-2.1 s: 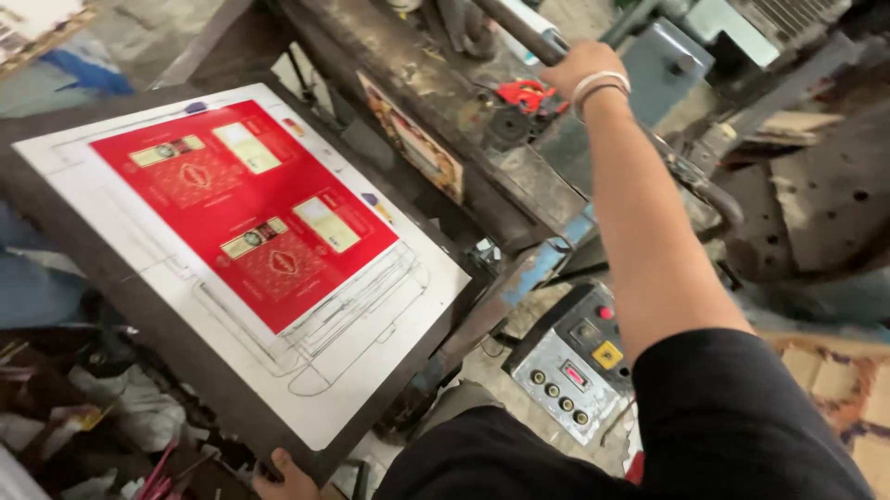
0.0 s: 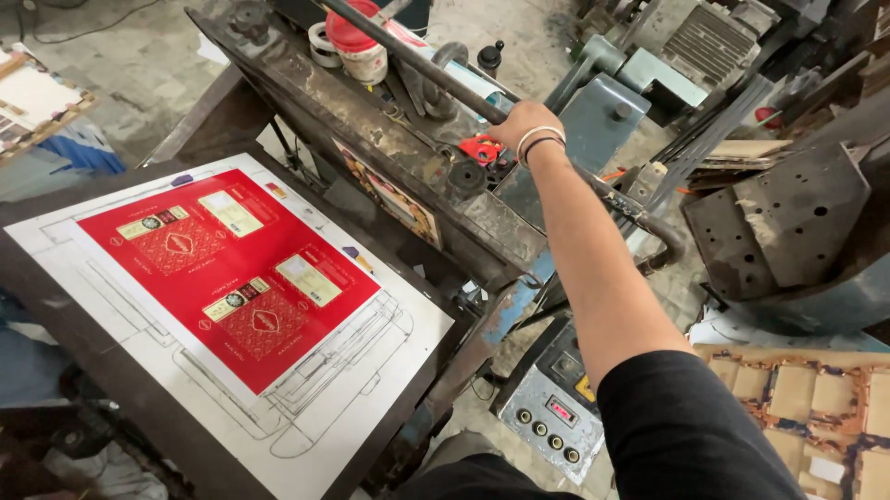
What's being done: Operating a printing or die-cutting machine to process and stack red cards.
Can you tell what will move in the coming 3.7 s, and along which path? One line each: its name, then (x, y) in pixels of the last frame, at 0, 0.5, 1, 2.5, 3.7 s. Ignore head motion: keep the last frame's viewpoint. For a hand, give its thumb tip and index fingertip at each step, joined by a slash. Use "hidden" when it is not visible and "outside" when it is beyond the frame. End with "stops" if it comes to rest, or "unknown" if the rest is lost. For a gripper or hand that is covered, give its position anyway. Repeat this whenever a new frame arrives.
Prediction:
dark metal lever bar: (424, 67) (441, 79) (440, 77) (433, 53) (481, 99)

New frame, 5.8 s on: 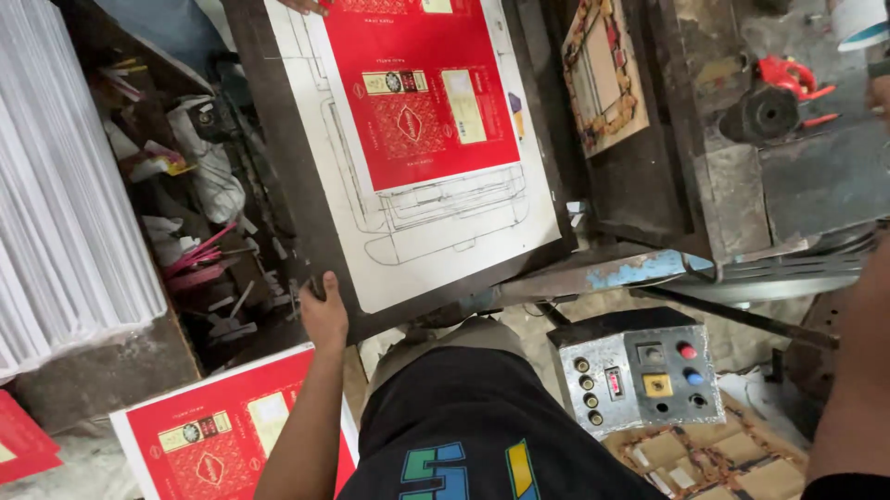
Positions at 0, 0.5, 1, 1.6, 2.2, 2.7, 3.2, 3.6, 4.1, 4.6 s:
dark metal lever bar: hidden outside outside outside outside outside outside outside outside (838, 23)
left hand: (330, 273)/(313, 281) (337, 272)/(319, 282) (332, 276)/(310, 282) (330, 267)/(309, 289) (331, 264)/(315, 284) (334, 273)/(300, 278) (420, 317)/(394, 297) (395, 400)/(320, 378) outside (360, 492)/(315, 499)

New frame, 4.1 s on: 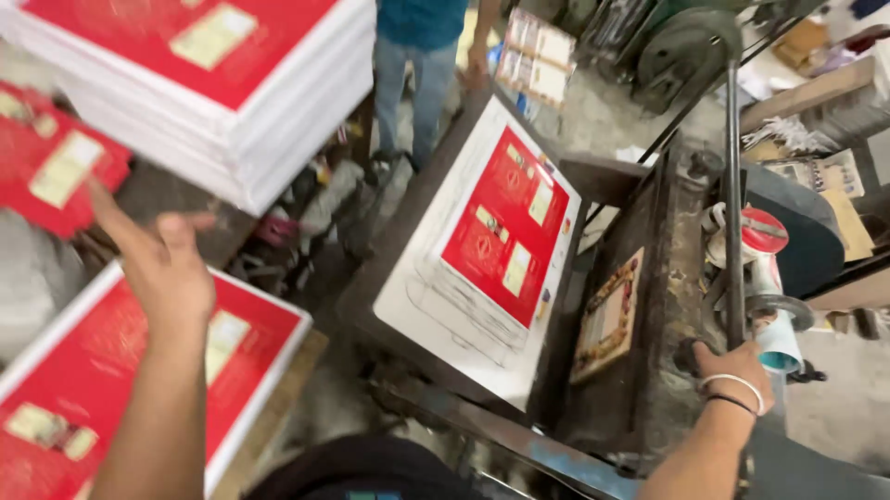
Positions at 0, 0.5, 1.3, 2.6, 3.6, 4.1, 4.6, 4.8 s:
dark metal lever bar: (734, 208) (713, 336) stops
left hand: (179, 213)/(87, 196) (193, 485)/(149, 456) (238, 428)/(215, 419) (238, 421)/(213, 409) (241, 414)/(216, 408) (243, 423)/(218, 415) (238, 428)/(214, 417) (240, 423)/(219, 412)
right hand: (695, 347)/(748, 352) (542, 417)/(564, 408) outside outside outside outside outside outside

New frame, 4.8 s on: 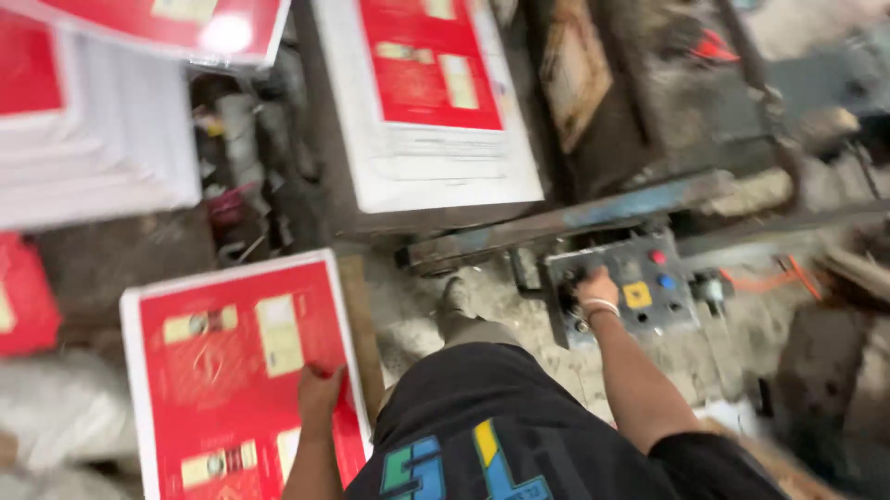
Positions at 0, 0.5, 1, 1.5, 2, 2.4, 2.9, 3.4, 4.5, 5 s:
red printed card sheet: (424, 42) (424, 42) (506, 19) (559, 4) outside (426, 88) (274, 414) (254, 434) (377, 224) (377, 224)
red printed card sheet: (174, 25) (174, 25) (174, 25) (174, 25) (174, 25) (174, 25) (174, 25) hidden hidden (537, 18)
left hand: (343, 366)/(320, 371) (345, 367)/(318, 372) (334, 348)/(309, 361) (426, 172)/(397, 159) (529, 51)/(504, 47) (354, 158)/(332, 165) outside outside (529, 177)/(513, 144) (446, 122)/(434, 124)
right hand: (586, 276)/(594, 271) (587, 274)/(592, 273) (548, 244)/(555, 243) (545, 246)/(556, 253) (548, 243)/(557, 248) (531, 251)/(537, 255) (416, 216)/(402, 227) (380, 241)/(365, 230) (487, 295)/(483, 282) (512, 254)/(511, 259)

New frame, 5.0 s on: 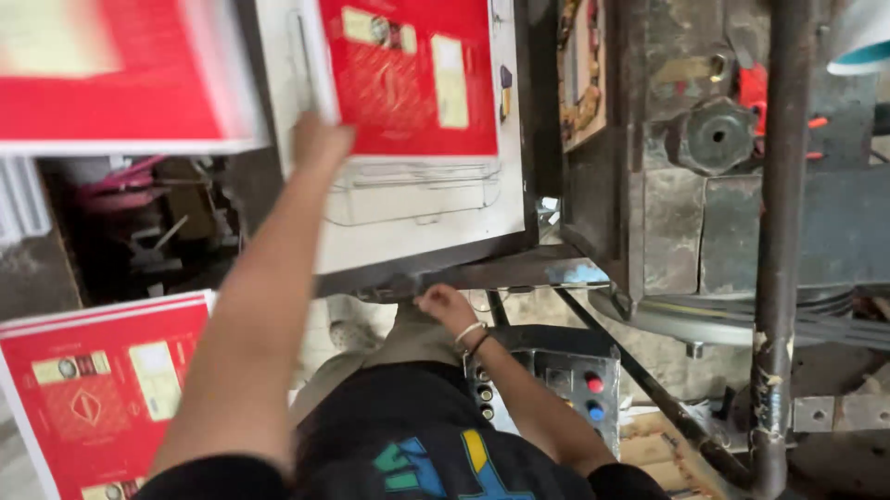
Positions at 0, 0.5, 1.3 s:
red printed card sheet: (406, 56) (48, 481) outside
left hand: (346, 128)/(334, 123) outside outside
right hand: (421, 302)/(424, 302) (295, 292)/(281, 286) (300, 284)/(305, 257)

